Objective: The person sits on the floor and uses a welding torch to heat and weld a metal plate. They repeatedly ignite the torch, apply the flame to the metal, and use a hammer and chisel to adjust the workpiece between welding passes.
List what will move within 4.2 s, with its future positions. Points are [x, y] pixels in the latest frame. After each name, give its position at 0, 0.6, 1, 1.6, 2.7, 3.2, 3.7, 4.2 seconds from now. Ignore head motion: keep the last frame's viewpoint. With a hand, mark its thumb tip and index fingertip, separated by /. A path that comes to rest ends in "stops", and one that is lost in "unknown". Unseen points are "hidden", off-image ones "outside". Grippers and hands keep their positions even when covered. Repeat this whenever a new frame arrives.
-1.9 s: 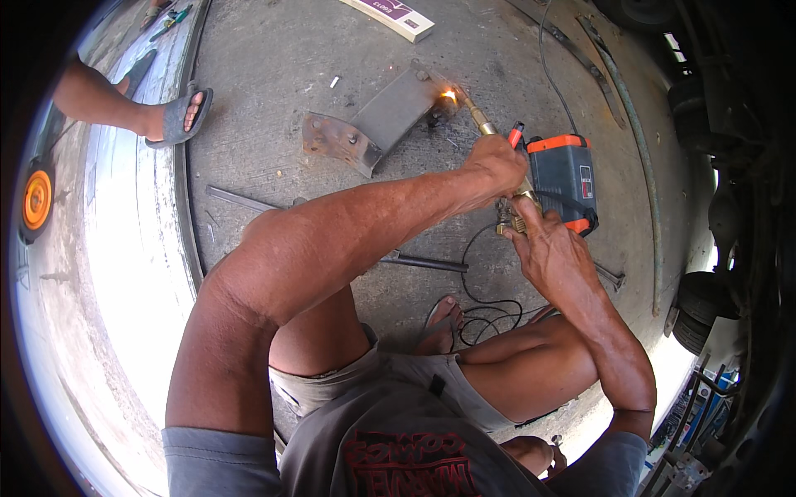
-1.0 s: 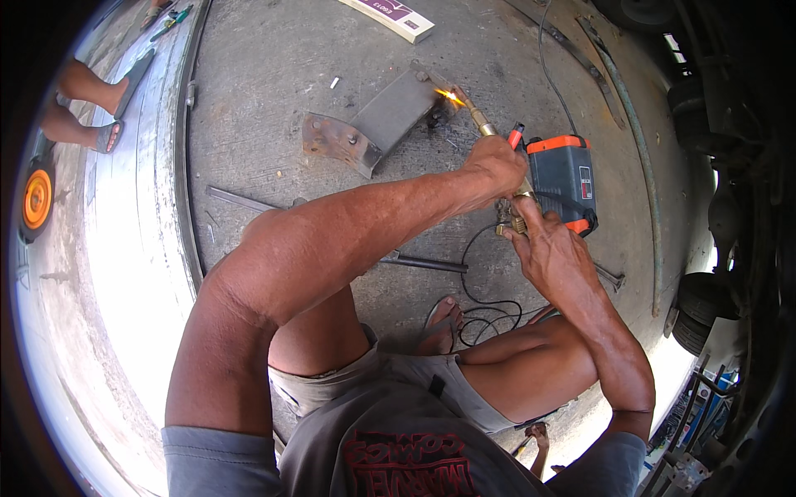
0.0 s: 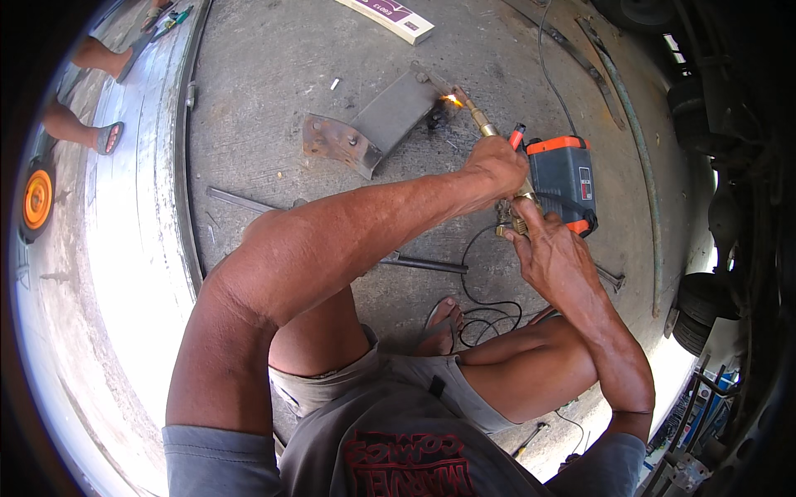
left hand: [512, 186]/[509, 174] [510, 186]/[510, 176] [518, 170]/[505, 175] [522, 163]/[505, 173] stops

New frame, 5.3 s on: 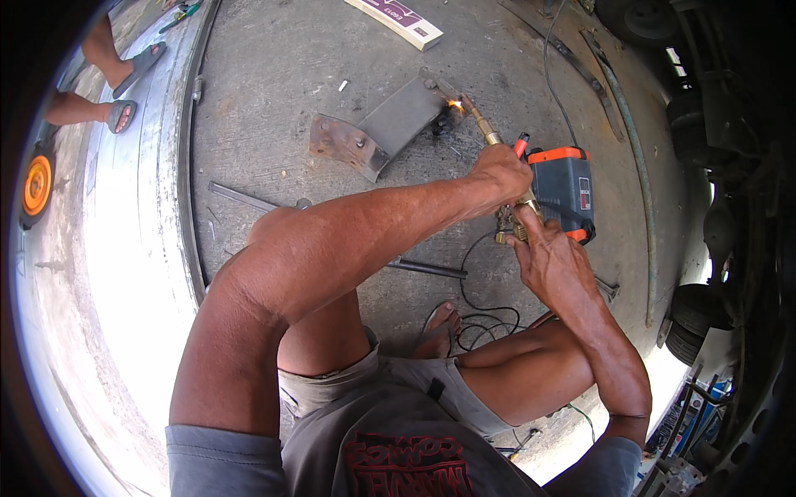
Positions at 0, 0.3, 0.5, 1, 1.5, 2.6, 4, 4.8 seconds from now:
brass gas torch: [493, 139] [493, 139] [491, 139] [491, 138] [493, 138] [491, 139] [533, 161] [494, 204]
orange-red lighter: [521, 144] [521, 144] [520, 144] [520, 143] [520, 145] [519, 144] [529, 146] [454, 216]
left hand: [524, 173]/[506, 184] [523, 173]/[508, 183] [521, 171]/[507, 181] [527, 166]/[513, 182] [528, 167]/[512, 182] [524, 174]/[506, 181] [525, 158]/[508, 158] [443, 228]/[434, 222]
right hand: [520, 241]/[522, 212] [521, 242]/[521, 210] [520, 240]/[521, 209] [517, 240]/[520, 213] [516, 239]/[517, 208] [516, 239]/[518, 209] [538, 236]/[549, 209] [498, 259]/[493, 249]

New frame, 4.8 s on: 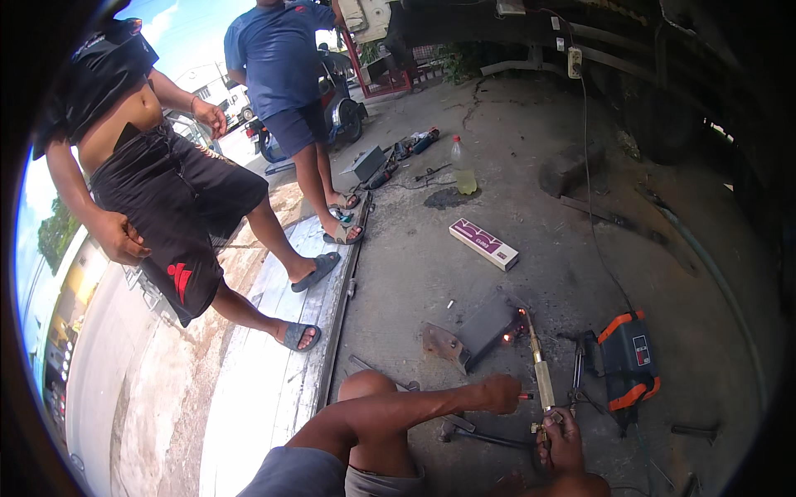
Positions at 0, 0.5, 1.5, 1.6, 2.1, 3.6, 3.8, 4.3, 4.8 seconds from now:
brass gas torch: [544, 379] [546, 379] [553, 327] [549, 335] [486, 382] [495, 387] stops
orange-red lighter: [524, 396] [538, 482] [536, 369] [538, 336] [512, 353] [514, 363] [516, 365] stops
left hand: [513, 406]/[508, 402] [533, 450]/[547, 415] [520, 368]/[515, 363] [524, 338]/[515, 331] [507, 364]/[489, 349] [511, 378]/[495, 373] stops
right hand: [547, 421]/[546, 416] [540, 411]/[543, 408] [543, 336]/[549, 338] [534, 347]/[534, 349] [471, 396]/[469, 395] [485, 395]/[480, 395] stops

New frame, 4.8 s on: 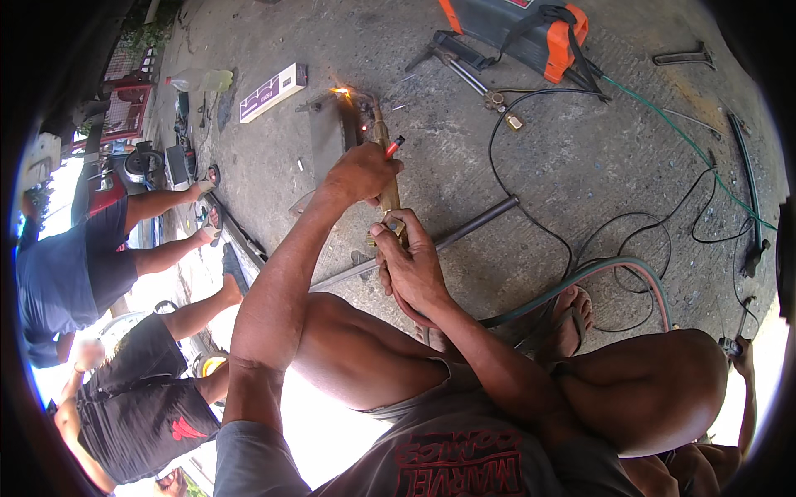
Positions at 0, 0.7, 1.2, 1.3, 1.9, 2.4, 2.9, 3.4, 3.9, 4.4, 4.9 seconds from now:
right hand: [374, 230]/[378, 228] [374, 230]/[379, 224] [374, 229]/[381, 223] [373, 229]/[380, 224] [373, 227]/[381, 221] [370, 244]/[384, 223] [371, 245]/[385, 224] [369, 243]/[382, 222] [370, 240]/[384, 222] [389, 224]/[397, 219] [388, 223]/[394, 220]

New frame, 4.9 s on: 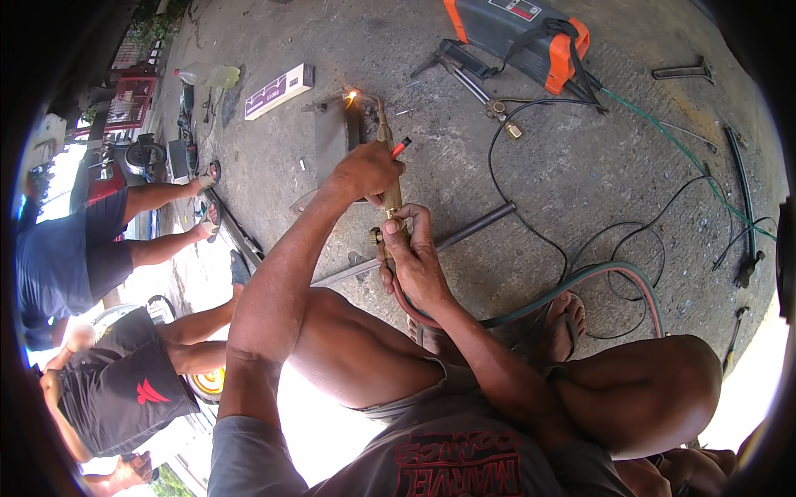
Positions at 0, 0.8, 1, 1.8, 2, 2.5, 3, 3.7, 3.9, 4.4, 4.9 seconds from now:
brass gas torch: [392, 196] [390, 196] [392, 195] [391, 195] [390, 195] [391, 196] [391, 197] [394, 200] [401, 200] [350, 12] outside
orange-red lighter: [399, 148] [398, 146] [400, 145] [398, 147] [398, 148] [399, 149] [399, 150] [403, 153] [430, 140] [671, 232] [608, 176]
left hand: [403, 165]/[386, 181] [400, 166]/[385, 178] [403, 164]/[387, 177] [401, 165]/[384, 180] [403, 166]/[382, 180] [405, 167]/[382, 180] [400, 167]/[384, 181] [408, 171]/[386, 186] [426, 150]/[400, 154] [694, 142]/[656, 102] [621, 127]/[576, 111]
right hand: [388, 222]/[394, 221] [392, 216]/[387, 221] [395, 213]/[388, 220] [396, 214]/[387, 222] [394, 215]/[386, 223] [393, 217]/[387, 222] [394, 217]/[387, 223] [395, 223]/[388, 228] [396, 237]/[393, 228] [354, 41]/[396, 40] outside

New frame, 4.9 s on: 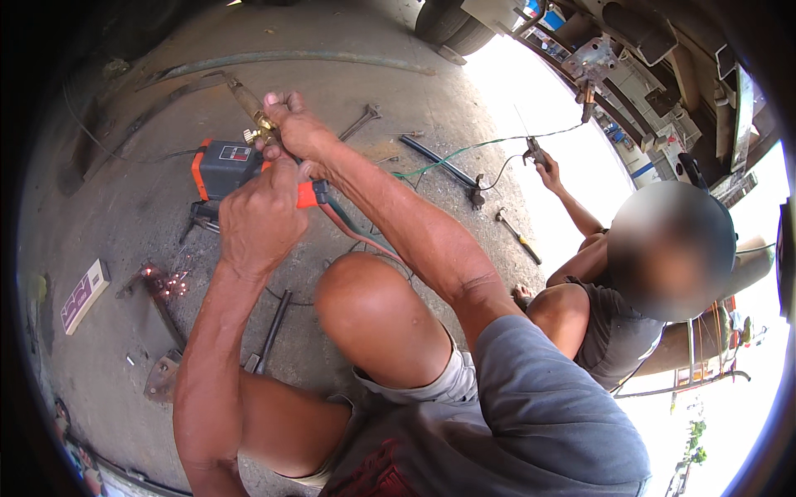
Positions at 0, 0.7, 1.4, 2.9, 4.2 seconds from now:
brass gas torch: [251, 107] [338, 111] [341, 162] [288, 128] [288, 128]
orange-red lighter: [308, 194] [269, 166] [134, 236] hidden hidden
metal-handled hammer: [274, 328] [274, 328] [274, 328] [269, 349] [150, 260]
flat steel chisel bar: [251, 364] [251, 364] [251, 364] [233, 426] [102, 367]
left hand: [303, 173]/[286, 180] [266, 167]/[257, 162] [155, 224]/[147, 255] [248, 416]/[240, 410] [129, 388]/[132, 402]
right hand: [268, 92]/[267, 106] [336, 129]/[344, 133] [330, 187]/[337, 192] [287, 341]/[276, 341] [169, 261]/[180, 246]

